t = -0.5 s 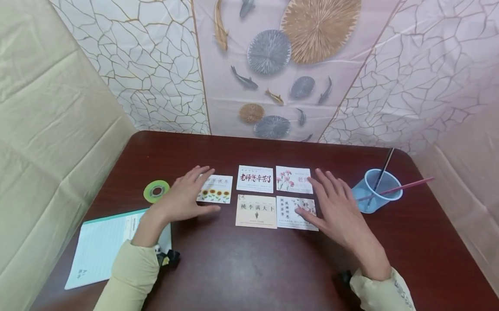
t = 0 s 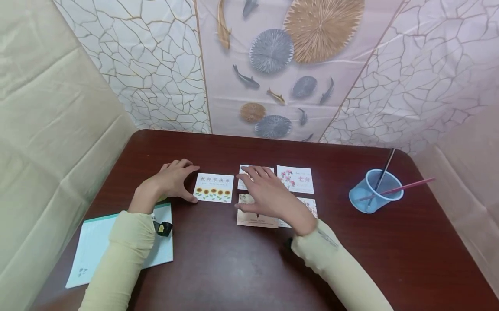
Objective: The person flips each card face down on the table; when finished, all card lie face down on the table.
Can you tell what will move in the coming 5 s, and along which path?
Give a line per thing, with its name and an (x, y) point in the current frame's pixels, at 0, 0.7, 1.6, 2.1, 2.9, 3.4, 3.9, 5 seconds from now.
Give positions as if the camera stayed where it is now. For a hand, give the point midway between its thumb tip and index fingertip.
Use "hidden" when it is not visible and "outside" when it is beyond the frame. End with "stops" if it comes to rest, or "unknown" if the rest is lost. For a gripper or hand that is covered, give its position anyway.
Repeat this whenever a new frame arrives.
sunflower card with white back: (214, 187) (213, 189) (214, 182) (217, 181) (216, 172) (215, 173) (212, 180) (214, 190)
left hand: (205, 183) (204, 186) (225, 182) (231, 180) (219, 165) (216, 166) (202, 177) (211, 175)
right hand: (244, 190) (236, 188) (231, 182) (232, 179) (230, 181) (229, 183) (237, 184) (256, 177)

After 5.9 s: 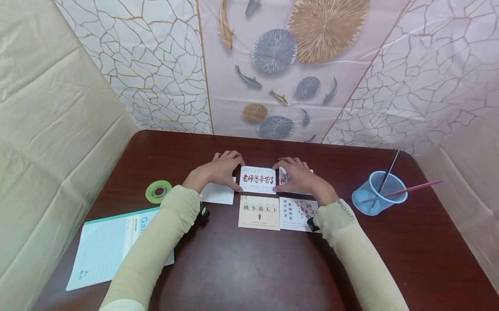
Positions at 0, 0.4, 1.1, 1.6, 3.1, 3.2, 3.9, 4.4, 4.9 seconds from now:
left hand: (249, 178) (250, 177) (251, 175) (268, 178) (251, 176) (250, 177) (251, 173) (283, 175) (292, 176)
right hand: (278, 179) (278, 178) (277, 179) (272, 177) (279, 180) (279, 180) (285, 177) (314, 180) (316, 181)

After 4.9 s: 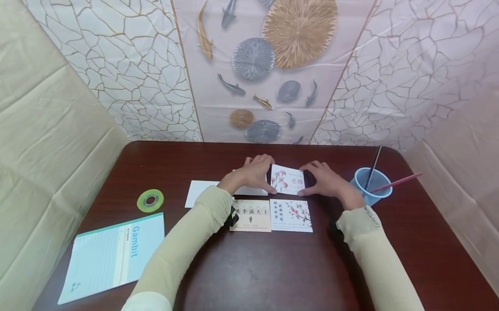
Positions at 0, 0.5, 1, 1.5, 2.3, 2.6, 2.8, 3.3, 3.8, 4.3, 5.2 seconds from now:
pink carnation card with white back: (288, 180) (288, 179) (280, 178) (278, 177) (284, 171) (287, 172) (287, 174) (288, 182) stops
left hand: (280, 177) (279, 175) (285, 178) (288, 179) (295, 166) (290, 163) (281, 169) (278, 181) (278, 180) (281, 210) (284, 208)
right hand: (303, 181) (305, 182) (295, 179) (291, 178) (288, 180) (291, 181) (299, 181) (307, 182) (308, 182) (308, 209) (312, 211)

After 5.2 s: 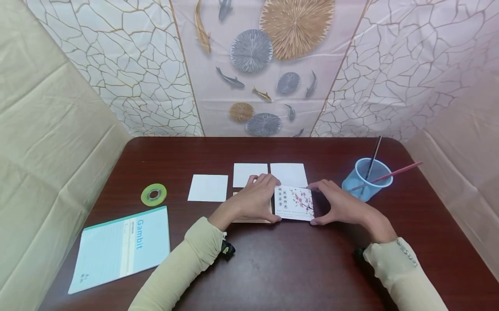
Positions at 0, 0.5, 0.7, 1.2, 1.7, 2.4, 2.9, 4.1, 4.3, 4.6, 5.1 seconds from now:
left hand: (285, 201) (295, 200) (297, 200) (301, 197) (303, 183) (284, 205) (284, 205) (239, 206) (239, 205) (239, 204) (248, 202)
right hand: (313, 203) (310, 201) (307, 202) (304, 199) (301, 202) (318, 205) (317, 205) (272, 204) (271, 204) (271, 206) (268, 202)

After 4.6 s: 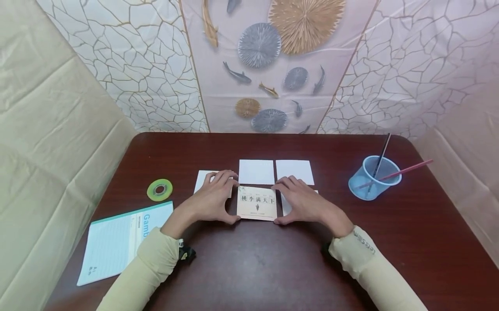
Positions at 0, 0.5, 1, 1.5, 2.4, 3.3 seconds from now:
beige card with black characters: (257, 203) (254, 199) (257, 198) (258, 200) (261, 193) (259, 203)
left hand: (245, 201) (254, 199) (257, 198) (269, 199) (266, 188) (248, 202)

